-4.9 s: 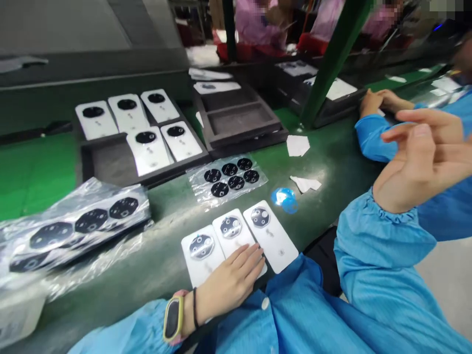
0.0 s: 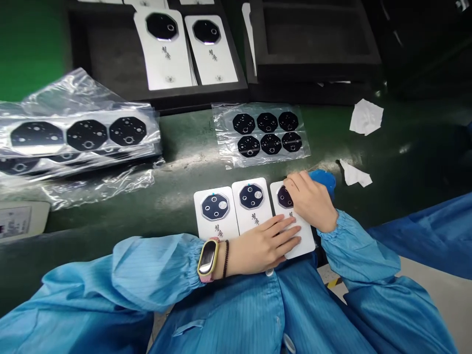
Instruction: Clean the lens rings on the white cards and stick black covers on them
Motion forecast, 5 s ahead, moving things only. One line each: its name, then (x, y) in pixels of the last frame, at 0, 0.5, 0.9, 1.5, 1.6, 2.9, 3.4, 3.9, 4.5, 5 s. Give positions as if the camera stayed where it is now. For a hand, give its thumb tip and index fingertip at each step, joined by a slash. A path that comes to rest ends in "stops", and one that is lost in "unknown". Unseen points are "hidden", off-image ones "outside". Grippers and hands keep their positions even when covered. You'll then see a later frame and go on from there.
blue protective lens film: (286, 196) (285, 200) (327, 195) (322, 182) stops
blue protective lens film: (251, 196) (251, 196) (251, 196) (251, 196) (251, 196) (251, 196) (251, 196) (251, 196) (250, 198) (253, 210)
left hand: (288, 256)/(299, 239) (289, 254)/(298, 237) (290, 254)/(299, 238) (289, 256)/(299, 239) (288, 257)/(298, 239) (285, 251)/(294, 236) (284, 248)/(294, 236) (283, 247)/(293, 236) (284, 247)/(291, 239) (284, 247)/(289, 244)
right hand: (294, 184)/(285, 189) (296, 202)/(288, 205) (336, 196)/(334, 203) (341, 174)/(335, 175) (337, 172)/(332, 172) (249, 181)/(248, 186) (247, 185)/(248, 187) (246, 182)/(249, 187) (250, 185)/(251, 194) (257, 211)/(259, 219)

